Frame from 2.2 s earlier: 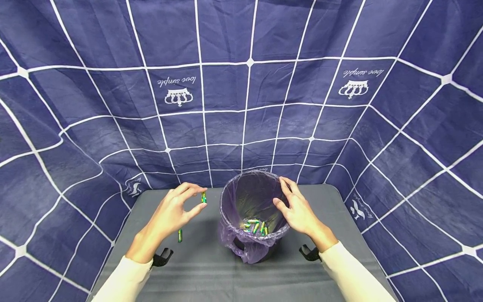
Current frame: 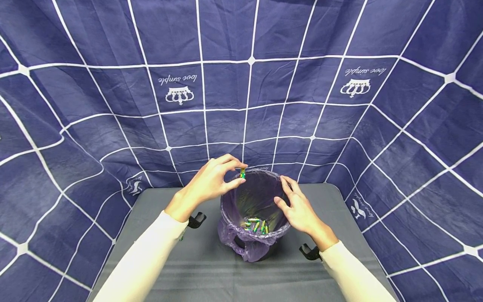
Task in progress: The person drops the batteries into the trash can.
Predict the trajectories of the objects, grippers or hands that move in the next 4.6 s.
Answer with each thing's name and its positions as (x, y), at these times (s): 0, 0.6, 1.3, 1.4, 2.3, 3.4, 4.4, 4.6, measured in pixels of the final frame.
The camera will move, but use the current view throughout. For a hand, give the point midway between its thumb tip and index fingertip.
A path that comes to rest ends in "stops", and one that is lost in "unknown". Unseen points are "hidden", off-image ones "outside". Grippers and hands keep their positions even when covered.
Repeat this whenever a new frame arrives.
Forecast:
left hand: (243, 176) (242, 175) (231, 178) (230, 179) (214, 187) (196, 206) (188, 226) (187, 228)

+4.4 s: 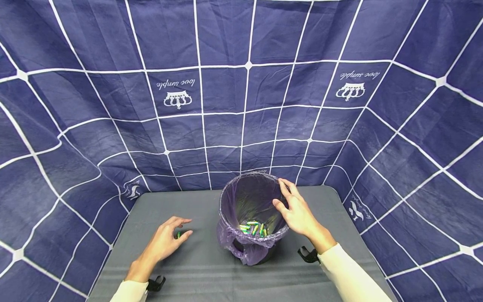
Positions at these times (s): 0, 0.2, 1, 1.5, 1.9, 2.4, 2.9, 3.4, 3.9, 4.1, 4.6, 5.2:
green and gold battery: (179, 237) (179, 237) (179, 237) (179, 237) (180, 239) (180, 239) (180, 239) (180, 239) (182, 236) (184, 234) (188, 227) (193, 220)
left hand: (186, 229) (185, 231) (179, 242) (177, 243) (176, 244) (176, 244) (177, 245) (177, 243) (178, 240) (180, 237) (185, 231) (190, 223)

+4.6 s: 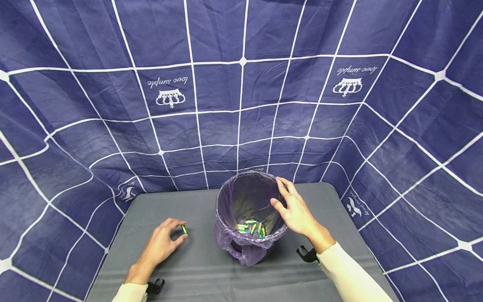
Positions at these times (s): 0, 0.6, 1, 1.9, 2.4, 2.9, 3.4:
green and gold battery: (184, 229) (189, 222) (194, 217) (206, 197) (219, 186) (231, 179) (239, 175)
left hand: (181, 233) (186, 225) (191, 219) (204, 200) (217, 188) (230, 180) (238, 177)

